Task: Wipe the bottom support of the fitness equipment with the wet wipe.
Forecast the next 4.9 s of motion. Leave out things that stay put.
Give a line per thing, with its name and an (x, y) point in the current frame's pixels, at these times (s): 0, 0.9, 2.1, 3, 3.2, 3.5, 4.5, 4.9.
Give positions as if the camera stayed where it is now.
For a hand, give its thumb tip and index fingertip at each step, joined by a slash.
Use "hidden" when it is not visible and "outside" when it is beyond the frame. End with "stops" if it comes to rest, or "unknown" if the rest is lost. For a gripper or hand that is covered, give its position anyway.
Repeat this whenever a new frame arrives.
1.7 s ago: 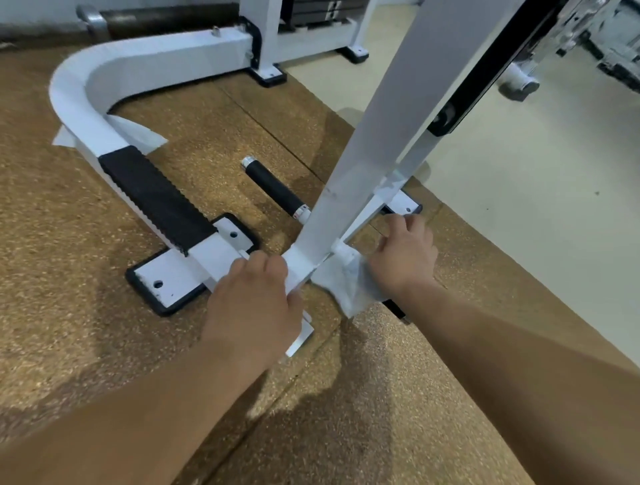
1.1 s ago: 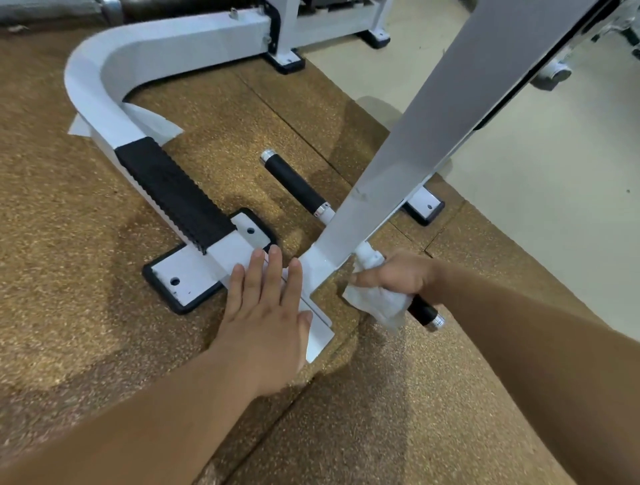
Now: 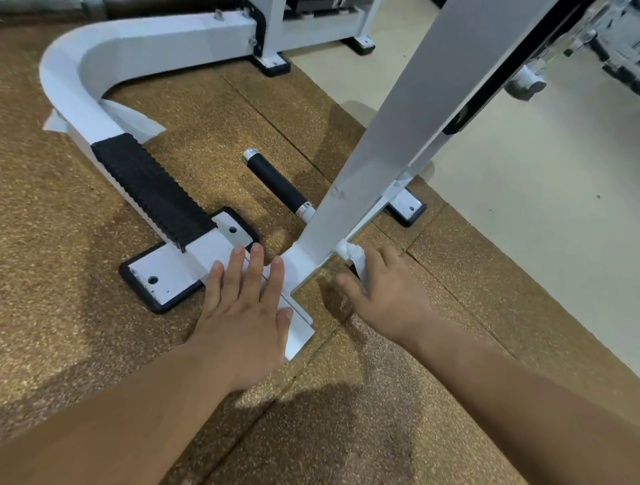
white wet wipe: (358, 260) (365, 261) (417, 264) (427, 230) (396, 227) (358, 284) (354, 304) (354, 261)
left hand: (286, 300)/(273, 252) (288, 301)/(277, 252) (343, 290)/(316, 299) (318, 300)/(315, 312) (312, 291)/(315, 300) (311, 289)/(311, 303) (284, 297)/(290, 261) (284, 298)/(290, 260)
right hand: (343, 273)/(360, 265) (363, 277)/(365, 268) (487, 228)/(458, 244) (477, 198)/(468, 215) (411, 233)/(404, 239) (357, 320)/(354, 296) (335, 263)/(351, 267) (355, 271)/(364, 271)

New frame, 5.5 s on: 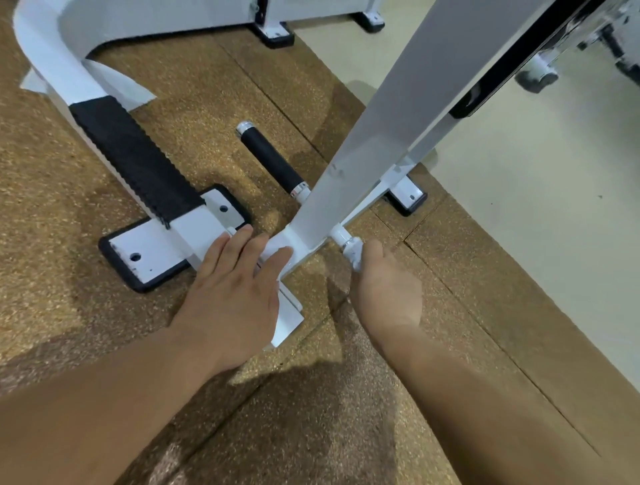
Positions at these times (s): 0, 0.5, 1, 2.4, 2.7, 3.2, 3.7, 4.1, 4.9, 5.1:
white wet wipe: (353, 254) (361, 260) (371, 269) (384, 283) (386, 284) (385, 293) (398, 323) (334, 266) (420, 284) (425, 272)
right hand: (360, 268)/(365, 266) (349, 273)/(365, 282) (347, 292)/(383, 303) (388, 312)/(392, 314) (378, 305)/(386, 310) (365, 301)/(393, 262) (431, 276)/(405, 292) (338, 220)/(340, 254) (447, 277)/(437, 288) (442, 240)/(434, 265)

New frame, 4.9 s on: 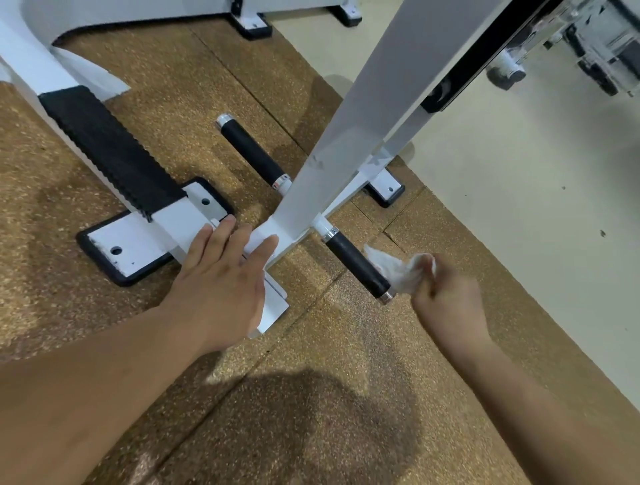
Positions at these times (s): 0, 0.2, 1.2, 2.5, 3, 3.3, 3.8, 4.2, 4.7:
white wet wipe: (398, 270) (403, 259) (384, 227) (366, 302) (343, 289) (331, 275) (307, 248) (326, 265) (386, 277)
left hand: (259, 273)/(271, 223) (260, 270)/(271, 221) (258, 268)/(271, 223) (357, 298)/(349, 312) (317, 272)/(317, 271) unknown
right hand: (422, 263)/(413, 273) (417, 228)/(410, 253) (386, 235)/(383, 239) (417, 305)/(412, 294) (385, 280)/(385, 284) (388, 281)/(378, 286) (396, 286)/(382, 287) (396, 297)/(386, 297) (408, 296)/(394, 291)

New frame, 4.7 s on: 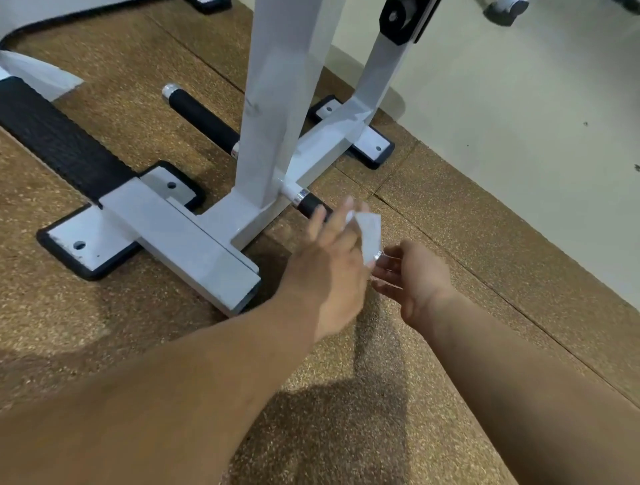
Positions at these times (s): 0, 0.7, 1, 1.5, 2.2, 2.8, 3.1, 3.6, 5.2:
white wet wipe: (367, 235) (339, 215) (388, 232) (401, 265) (368, 221) (347, 291) (344, 218) (410, 287) (190, 96)
left hand: (367, 257)/(367, 217) (346, 237)/(321, 224) (378, 240)/(376, 206) (389, 284)/(380, 274) (363, 224)/(352, 232) (319, 241)/(317, 241) (315, 218)/(326, 210) (381, 303)/(395, 285) (33, 161)/(65, 132)
right hand: (400, 255)/(385, 253) (390, 253)/(373, 255) (408, 255)/(384, 262) (417, 248)/(389, 258) (414, 260)/(388, 278) (398, 270)/(374, 280) (395, 255)/(373, 267) (398, 313)/(388, 316) (184, 50)/(211, 85)

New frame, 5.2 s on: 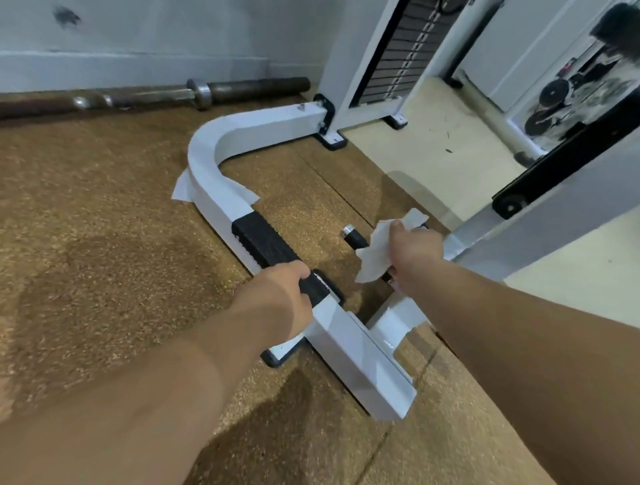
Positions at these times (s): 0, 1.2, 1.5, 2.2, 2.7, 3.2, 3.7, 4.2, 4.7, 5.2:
white wet wipe: (382, 247) (348, 241) (349, 241) (351, 244) (356, 248) (351, 266) (364, 222) (370, 209) (343, 232) (351, 224)
left hand: (301, 289)/(308, 265) (301, 300)/(313, 261) (301, 300)/(313, 257) (304, 302)/(316, 258) (299, 300)/(314, 256) (297, 298)/(314, 256) (300, 299)/(314, 254) (301, 302)/(316, 257) stops
right hand: (394, 225)/(394, 240) (345, 248)/(365, 248) (345, 264)/(358, 260) (345, 268)/(354, 273) (365, 266)/(372, 263) (366, 273)/(369, 249) (356, 220)/(376, 227) (359, 203)/(368, 223) (333, 242)/(356, 244) (337, 258)/(345, 258)

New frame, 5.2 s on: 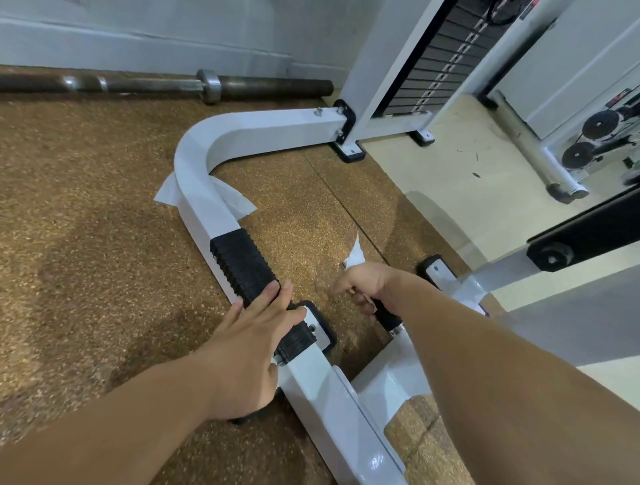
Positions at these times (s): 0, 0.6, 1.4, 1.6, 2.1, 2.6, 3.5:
white wet wipe: (355, 255) (337, 278) (357, 271) (355, 278) (355, 286) (405, 270) (363, 253)
left hand: (277, 354)/(309, 295) (294, 366)/(311, 294) (325, 370)/(315, 299) (323, 372)/(315, 297) (313, 369)/(314, 301) (314, 379)/(314, 303) (312, 381)/(315, 302)
right hand: (333, 293)/(343, 294) (345, 248)/(355, 283) (373, 273)/(361, 290) (356, 287)/(367, 290) (373, 300)/(376, 292) (422, 284)/(408, 268) (368, 277)/(365, 257)

